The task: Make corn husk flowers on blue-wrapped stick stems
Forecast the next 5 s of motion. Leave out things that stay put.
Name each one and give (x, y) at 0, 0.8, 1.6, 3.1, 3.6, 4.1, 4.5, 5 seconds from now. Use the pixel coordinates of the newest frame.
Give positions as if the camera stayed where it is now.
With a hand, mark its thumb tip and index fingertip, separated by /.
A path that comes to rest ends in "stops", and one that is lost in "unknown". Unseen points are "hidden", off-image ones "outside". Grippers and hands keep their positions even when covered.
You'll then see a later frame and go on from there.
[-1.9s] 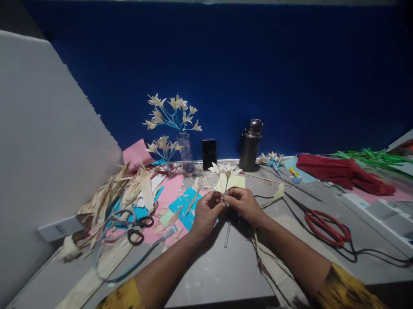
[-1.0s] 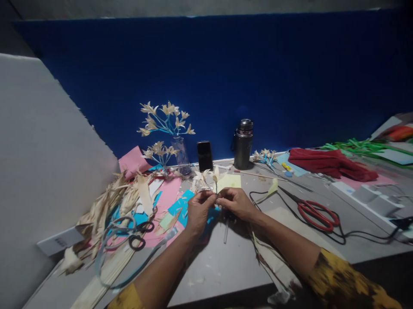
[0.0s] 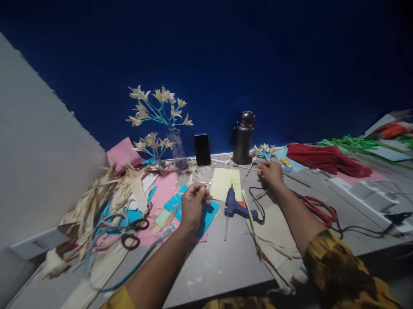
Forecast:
corn husk flower on a thin bare stem: (197, 175) (199, 177) (202, 200) (195, 179) stops
blue paper sheet: (190, 209) (190, 209) (190, 209) (159, 178) (178, 194) (196, 197) (197, 213) (194, 214)
left hand: (207, 186)/(206, 189) (219, 196)/(220, 196) (160, 223)/(158, 232) (141, 183)/(143, 179) (164, 187)/(166, 182) (175, 188)/(171, 191) (185, 195)/(185, 196) (177, 198)/(180, 200)
right hand: (257, 164)/(257, 167) (219, 202)/(223, 204) (219, 199)/(223, 202) (219, 201)/(218, 199) (213, 197)/(211, 190) (217, 193)/(210, 197) (213, 201)/(214, 204) (219, 203)/(210, 201)

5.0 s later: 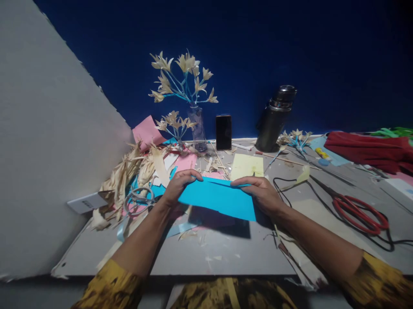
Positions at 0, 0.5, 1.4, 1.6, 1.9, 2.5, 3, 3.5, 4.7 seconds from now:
blue paper sheet: (216, 197) (220, 196) (219, 222) (210, 214) (208, 213) (217, 175) (199, 173) (201, 173) (190, 167)
left hand: (198, 179)/(201, 181) (205, 180)/(204, 176) (216, 188)/(205, 199) (208, 181)/(195, 192) (205, 178)/(193, 187) (203, 170)/(203, 176) (198, 173)/(194, 172) (200, 173)/(196, 172) (189, 167)/(186, 166)
right hand: (241, 189)/(232, 186) (247, 187)/(237, 183) (229, 200)/(235, 209) (231, 200)/(238, 208) (234, 201)/(243, 208) (242, 181)/(245, 190) (269, 163)/(269, 171) (258, 203)/(264, 195) (319, 200)/(326, 212)

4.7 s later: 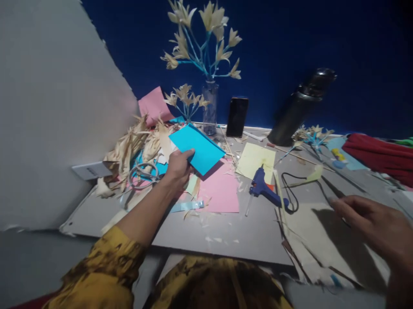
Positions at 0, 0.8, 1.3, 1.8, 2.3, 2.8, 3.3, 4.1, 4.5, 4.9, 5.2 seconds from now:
blue paper sheet: (197, 149) hidden hidden (165, 133) (132, 185) (146, 183) (146, 184) (167, 193) (174, 207) (184, 222) (134, 159)
narrow blue paper strip: hidden hidden hidden hidden hidden hidden hidden hidden (192, 186) (208, 192) (213, 192)
small black scissors: (157, 180) (157, 180) (152, 176) (217, 150) (209, 192) (208, 192) (205, 195) (204, 190) (200, 194) (204, 195) (205, 188)
right hand: (328, 201)/(333, 213) (156, 165)/(167, 165) (153, 178)/(158, 175) (210, 164)/(211, 166) (204, 209)/(216, 208) (203, 207)/(218, 203) (200, 209)/(216, 211) (199, 202)/(215, 206) (194, 207)/(215, 205) (194, 204)/(212, 207) (193, 198)/(209, 204)

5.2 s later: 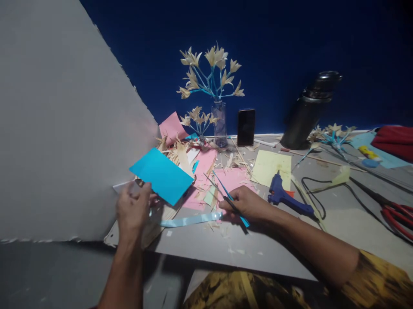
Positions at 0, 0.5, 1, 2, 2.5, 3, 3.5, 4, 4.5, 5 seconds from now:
corn husk flower on a thin bare stem: (234, 160) (234, 160) (234, 160) (234, 160) (234, 160) (234, 160) (234, 160) (234, 160) (234, 160) (242, 157)
narrow blue paper strip: (232, 200) (231, 200) (188, 170) (231, 193) (231, 204) (241, 178) (247, 165) (297, 136) (262, 178) (252, 185)
small black scissors: (224, 197) (222, 194) (225, 184) (236, 188) (239, 191) stops
left hand: (156, 186)/(142, 181) (224, 182)/(224, 184) (193, 158)/(191, 161) (235, 184)/(231, 189) (237, 184)/(233, 192) (241, 188)/(235, 195) (240, 184)/(235, 191) (241, 175)/(239, 179) (243, 175)/(243, 177) (241, 174)/(241, 174)
right hand: (213, 207)/(229, 213) (222, 214)/(231, 219) (230, 195)/(237, 192) (239, 194)/(243, 192) (232, 178)/(236, 186) (248, 158)/(255, 168) (257, 150)/(257, 160) (302, 128)/(307, 134) (256, 167)/(259, 171) (253, 171)/(253, 172)

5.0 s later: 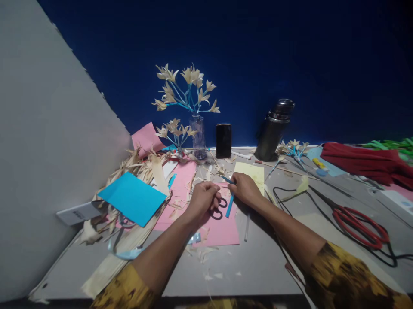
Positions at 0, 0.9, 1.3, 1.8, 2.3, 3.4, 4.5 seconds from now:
corn husk flower on a thin bare stem: (221, 171) (215, 167) (218, 169) (223, 170) (225, 174) (233, 178) (229, 174)
narrow blue paper strip: (231, 199) (233, 198) (236, 207) (236, 211) (236, 211) (240, 211) (248, 213)
left hand: (220, 188)/(220, 189) (219, 178)/(215, 182) (223, 183)/(220, 184) (225, 184)/(223, 182) (226, 186)/(224, 185) (228, 187)/(226, 188) (228, 185)/(223, 185)
right hand: (232, 185)/(232, 186) (226, 185)/(228, 189) (227, 185)/(230, 196) (224, 189)/(220, 187) (226, 184)/(228, 189) (229, 183)/(234, 191) (227, 185)/(229, 187)

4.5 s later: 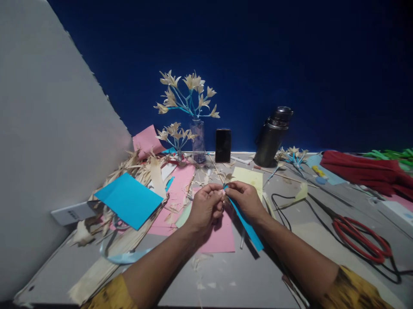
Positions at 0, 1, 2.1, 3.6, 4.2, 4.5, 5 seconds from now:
corn husk flower on a thin bare stem: (226, 179) (227, 179) (210, 176) (215, 182) (228, 187) (224, 186) (222, 187)
narrow blue paper strip: (245, 220) (243, 221) (228, 217) (218, 231) (245, 231) (225, 232) (222, 230)
blue hot glue gun: hidden hidden (254, 209) (253, 209) (292, 189) (270, 200) (254, 211)
left hand: (225, 190)/(220, 190) (225, 191)/(222, 186) (223, 187)/(214, 194) (228, 196)/(221, 200) (235, 197)/(228, 202) (232, 197)/(223, 201) (228, 200)/(223, 199)
right hand: (224, 190)/(226, 192) (224, 188)/(226, 192) (264, 180)/(263, 183) (258, 219)/(262, 213) (283, 190)/(277, 192) (267, 213)/(264, 212) (256, 228)/(256, 224)

